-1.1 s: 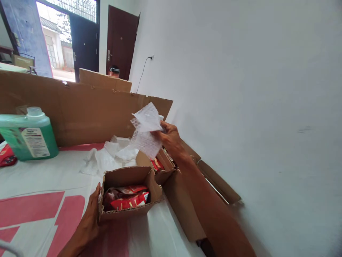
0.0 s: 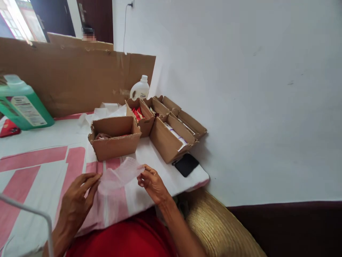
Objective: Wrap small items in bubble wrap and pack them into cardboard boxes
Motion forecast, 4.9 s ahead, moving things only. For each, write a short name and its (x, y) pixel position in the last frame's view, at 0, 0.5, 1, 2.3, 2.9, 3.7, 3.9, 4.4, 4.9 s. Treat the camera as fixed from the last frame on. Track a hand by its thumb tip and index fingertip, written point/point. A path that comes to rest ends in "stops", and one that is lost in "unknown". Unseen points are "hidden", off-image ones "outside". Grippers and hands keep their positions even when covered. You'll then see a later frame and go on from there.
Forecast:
small bubble wrap sheet: (121, 175) (112, 177) (109, 188) (118, 201) (117, 195) (117, 189) (116, 188) (116, 187) (126, 181)
left hand: (99, 182)/(102, 175) (96, 185)/(103, 178) (111, 215)/(121, 207) (85, 228)/(102, 208) (93, 209)/(93, 207) (94, 199)/(89, 197) (94, 199)/(90, 204) (96, 199)/(93, 204) (122, 185)/(117, 191)
right hand: (140, 171)/(140, 171) (132, 178)/(133, 163) (124, 186)/(123, 182) (148, 207)/(137, 193) (142, 193)/(142, 197) (139, 184)/(140, 184) (129, 194)/(124, 195) (115, 208)/(108, 199) (120, 206)/(116, 205)

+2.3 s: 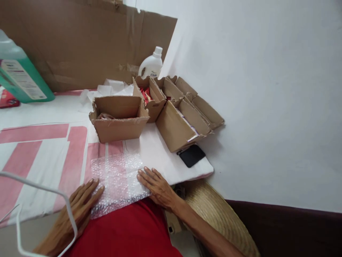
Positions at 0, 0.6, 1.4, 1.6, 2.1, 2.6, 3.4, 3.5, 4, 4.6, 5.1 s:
small bubble wrap sheet: (119, 183) (118, 178) (118, 172) (117, 171) (117, 170) (129, 166) (130, 168) (134, 166) (146, 167) (147, 166) (152, 131)
left hand: (86, 205)/(102, 189) (94, 189)/(94, 186) (94, 180)/(90, 177) (94, 180)/(91, 184) (97, 180)/(93, 184) (124, 169)/(119, 175) (121, 173)/(114, 166) (126, 175)/(123, 166) (142, 180)/(147, 164) (140, 175)/(145, 166) (123, 148)/(119, 129)
right hand: (148, 191)/(138, 178) (144, 179)/(143, 182) (141, 170)/(142, 170) (130, 178)/(125, 179) (116, 189)/(109, 181) (120, 188)/(116, 187) (124, 184)/(123, 177) (129, 181)/(126, 179) (145, 171)/(147, 163) (148, 170)/(149, 158) (152, 134)/(151, 131)

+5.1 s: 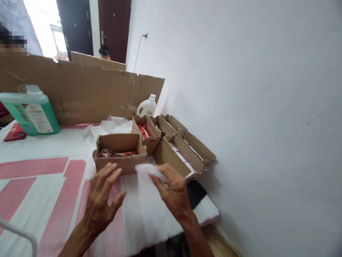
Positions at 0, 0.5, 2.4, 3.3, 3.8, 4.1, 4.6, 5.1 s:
cardboard box with red and brown snack packets: (120, 153) (120, 153) (11, 147) (42, 137) stops
cardboard box with red and orange snack packets: (146, 133) (146, 133) (146, 133) (144, 133) (121, 149) (123, 148) (121, 143) (117, 142)
small bubble wrap sheet: (151, 173) (116, 151) (27, 129) stops
long bubble wrap sheet: (96, 132) (96, 132) (96, 132) (96, 132) (96, 132) (90, 129) (76, 122) (118, 192)
left hand: (122, 188)/(121, 169) (108, 178)/(112, 170) (42, 165)/outside (80, 159)/(47, 156) unknown
right hand: (150, 174)/(149, 171) (120, 150)/(117, 150) (45, 128)/(40, 134) (141, 137)/(140, 137) (135, 159)/(130, 157) (136, 156)/(131, 152) (133, 149)/(131, 142) (122, 188)/(122, 164)

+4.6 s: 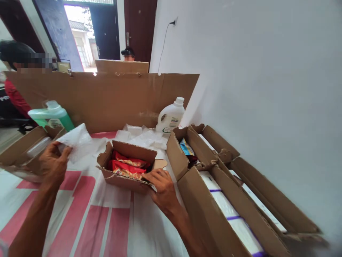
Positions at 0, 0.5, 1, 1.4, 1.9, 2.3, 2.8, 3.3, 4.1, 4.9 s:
long bubble wrap sheet: (79, 143) outside outside outside outside outside outside outside outside outside
left hand: (72, 147)/(67, 143) (92, 251)/(95, 240) outside outside outside (68, 244)/(65, 240) outside (94, 235)/(98, 218) outside outside
right hand: (142, 184)/(140, 175) outside/(114, 227) (169, 245)/(153, 231) outside/(138, 249) outside (164, 252)/outside (165, 255)/outside outside outside/(146, 228) outside

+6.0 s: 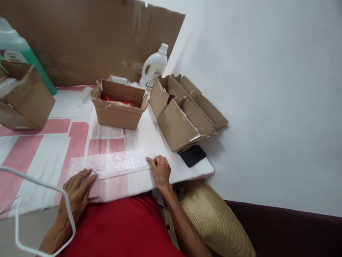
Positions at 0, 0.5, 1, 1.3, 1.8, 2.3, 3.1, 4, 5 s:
long bubble wrap sheet: (111, 164) (110, 163) (111, 165) (113, 165) (115, 163) (129, 159) (130, 159) (148, 155) (136, 164)
left hand: (88, 185)/(96, 175) (88, 185)/(95, 175) (81, 184)/(80, 174) (76, 180)/(65, 188) (89, 174)/(86, 179) (127, 167)/(122, 171) (113, 168)/(103, 167) (146, 152)/(142, 153) (125, 171)/(124, 161)
right hand: (149, 155)/(153, 164) (102, 196)/(108, 168) (130, 179)/(138, 161) (106, 190)/(106, 177) (106, 187)/(107, 177) (112, 187)/(111, 185) (125, 175)/(125, 168) (128, 168)/(131, 170) (141, 176)/(139, 176)

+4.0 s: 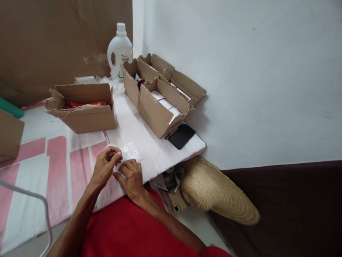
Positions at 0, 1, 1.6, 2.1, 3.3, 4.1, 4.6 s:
cardboard box with red and orange snack packets: (83, 109) (83, 109) (83, 109) (83, 109) (83, 109) (74, 107) (102, 110)
long bubble wrap sheet: (128, 153) (116, 167) (120, 165) (118, 170) (82, 103) (75, 101) (100, 104)
left hand: (122, 153)/(120, 154) (105, 177)/(101, 168) (121, 182)/(122, 170) (111, 175)/(109, 167) (70, 136)/(77, 136) (61, 135)/(64, 133) (82, 134)/(76, 127)
right hand: (113, 172)/(117, 172) (126, 177)/(124, 178) (129, 170)/(127, 163) (123, 161)/(120, 159) (90, 105)/(92, 101) (87, 87)/(87, 89) (118, 109)/(119, 106)

